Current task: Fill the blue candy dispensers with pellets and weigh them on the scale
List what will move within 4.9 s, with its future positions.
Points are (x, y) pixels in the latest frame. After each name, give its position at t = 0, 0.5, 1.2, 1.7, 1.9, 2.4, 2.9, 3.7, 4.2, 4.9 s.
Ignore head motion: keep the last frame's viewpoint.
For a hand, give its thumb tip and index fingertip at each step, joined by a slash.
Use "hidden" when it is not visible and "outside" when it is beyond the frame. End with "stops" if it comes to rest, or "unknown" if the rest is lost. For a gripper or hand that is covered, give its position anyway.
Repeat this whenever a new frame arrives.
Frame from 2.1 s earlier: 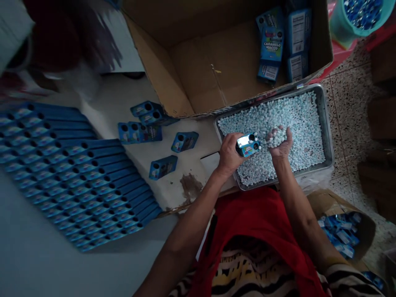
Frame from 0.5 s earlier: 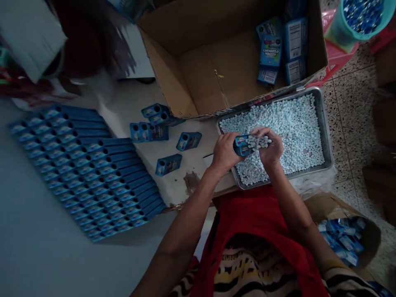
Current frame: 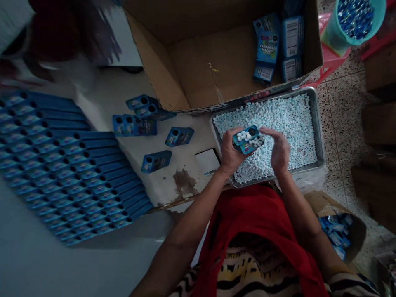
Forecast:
blue candy dispenser: (246, 135) (270, 142) (247, 141) (230, 144) (234, 146) (240, 143) (220, 139) (217, 141) (191, 138) (191, 138)
blue candy dispenser: (251, 145) (275, 149) (277, 142) (277, 142) (277, 142) (277, 142) (277, 142) (277, 142) (277, 142) (263, 142)
left hand: (256, 149)/(240, 131) (274, 158)/(271, 132) (244, 149)/(250, 136) (233, 151)/(231, 139) (237, 152)/(236, 139) (241, 148)/(240, 136) (221, 145)/(218, 135) (219, 145)/(215, 135) unknown
right hand: (276, 140)/(259, 135) (286, 129)/(277, 131) (272, 110)/(274, 114) unknown

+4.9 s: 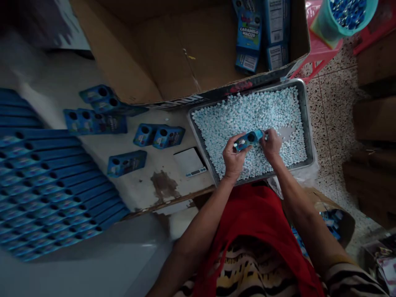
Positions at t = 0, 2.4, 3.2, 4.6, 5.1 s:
blue candy dispenser: (248, 140) hidden hidden (159, 179) (159, 179)
blue candy dispenser: (247, 61) (247, 61) (225, 43) (239, 162) (238, 153)
blue candy dispenser: (249, 31) (250, 25) (271, 116) (244, 177) (239, 164)
right hand: (264, 132)/(265, 134) (251, 53)/(242, 11) (256, 126)/(276, 97) (243, 173)/(241, 144) (240, 161)/(240, 143)

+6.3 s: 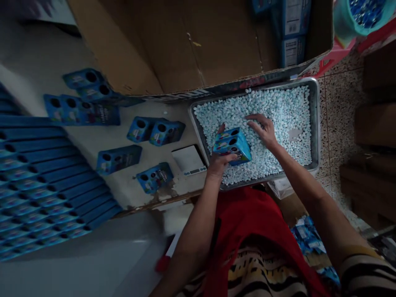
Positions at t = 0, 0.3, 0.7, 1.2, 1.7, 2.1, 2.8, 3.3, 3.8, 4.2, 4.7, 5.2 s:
blue candy dispenser: (229, 137) (254, 134) (246, 137) (242, 137) (233, 135) (225, 137) (230, 140) (235, 136) (231, 137) (229, 138) (234, 140) (230, 131)
blue candy dispenser: (232, 148) (256, 148) (249, 148) (245, 147) (237, 146) (228, 147) (232, 152) (238, 147) (233, 148) (233, 150) (237, 151) (237, 144)
left hand: (239, 154)/(226, 126) (263, 159)/(250, 128) (254, 154)/(243, 132) (252, 151)/(242, 132) (245, 150)/(230, 131) (232, 152)/(222, 133) (245, 155)/(232, 133) (242, 155)/(231, 130) (239, 154)/(229, 131) (237, 153)/(225, 133) (246, 153)/(233, 133) (248, 149)/(225, 129)
right hand: (248, 123)/(244, 120) (279, 116)/(265, 118) (293, 120)/(275, 125) (285, 117)/(261, 128) (292, 141)/(286, 138) (254, 127)/(264, 124) (261, 138)/(237, 145) (277, 113)/(280, 108) (264, 113)/(262, 119) (284, 114)/(274, 128) (274, 121)/(256, 139) (287, 108)/(271, 124)

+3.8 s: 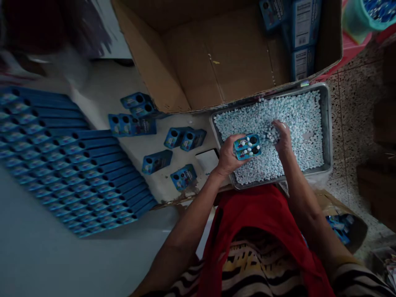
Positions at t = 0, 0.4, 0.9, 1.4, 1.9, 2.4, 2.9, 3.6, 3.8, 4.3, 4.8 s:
blue candy dispenser: (246, 143) (244, 144) (249, 145) (245, 137) (249, 139) (231, 134) (229, 166) (273, 162) (270, 160) (229, 164) (160, 153)
blue candy dispenser: (248, 153) (248, 155) (252, 156) (252, 149) (258, 150) (253, 141) (253, 141) (253, 141) (253, 141) (253, 141) (251, 131)
left hand: (253, 157)/(244, 137) (251, 157)/(241, 139) (259, 157)/(248, 139) (261, 153)/(240, 136) (254, 145)/(247, 134) (229, 143)/(221, 130) (234, 173)/(227, 160) (280, 165)/(274, 156) (272, 164)/(267, 155) (231, 170)/(224, 161) (164, 157)/(152, 159)
right hand: (275, 120)/(273, 124) (294, 124)/(285, 136) (285, 133)/(270, 147) (297, 117)/(282, 131) (258, 156)/(263, 134) (258, 126)/(258, 117) unknown

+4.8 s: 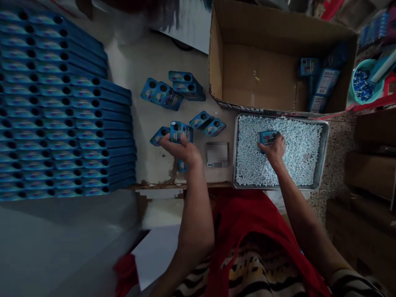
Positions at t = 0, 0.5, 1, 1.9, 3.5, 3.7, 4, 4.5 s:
blue candy dispenser: (269, 139) (257, 155) (247, 151) (251, 151) hidden (143, 124) stops
blue candy dispenser: (327, 82) (327, 82) (327, 82) (327, 82) (314, 75) (302, 71) (264, 71) (249, 62)
blue candy dispenser: (309, 67) (309, 67) (309, 67) (309, 67) (309, 67) (309, 67) (309, 67) (285, 61)
left hand: (182, 136)/(171, 134) (261, 161)/(251, 148) (256, 154)/(251, 147) (259, 156)/(257, 148) unknown
right hand: (259, 144)/(276, 132) (256, 160)/(267, 144) unknown

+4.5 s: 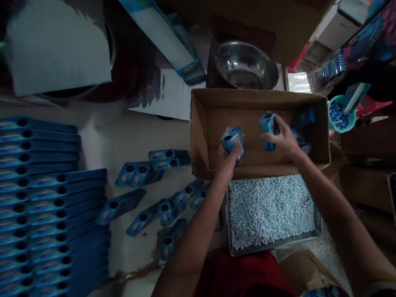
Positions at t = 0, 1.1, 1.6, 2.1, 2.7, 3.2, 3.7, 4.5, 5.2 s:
blue candy dispenser: (233, 143) (277, 191) (297, 223) (237, 233) (276, 214) (270, 219) (267, 221) (251, 228) (254, 223)
blue candy dispenser: (268, 131) (291, 200) (307, 221) (240, 220) (278, 205) (271, 209) (267, 212) (248, 219) (251, 214)
left hand: (240, 141)/(234, 130) (284, 197)/(274, 177) (301, 269)/(287, 206) (248, 230)/(241, 229) (280, 227)/(271, 204) (272, 222)/(265, 203) (275, 226)/(263, 204) (257, 229)/(245, 211) (258, 222)/(251, 208)
right hand: (261, 136)/(266, 111) (294, 202)/(288, 189) (305, 223)/(290, 213) (296, 225)/(290, 219) (287, 206)/(283, 199) (306, 208)/(297, 207) (307, 216)/(291, 216) (255, 184)/(257, 171) (277, 198)/(275, 203)

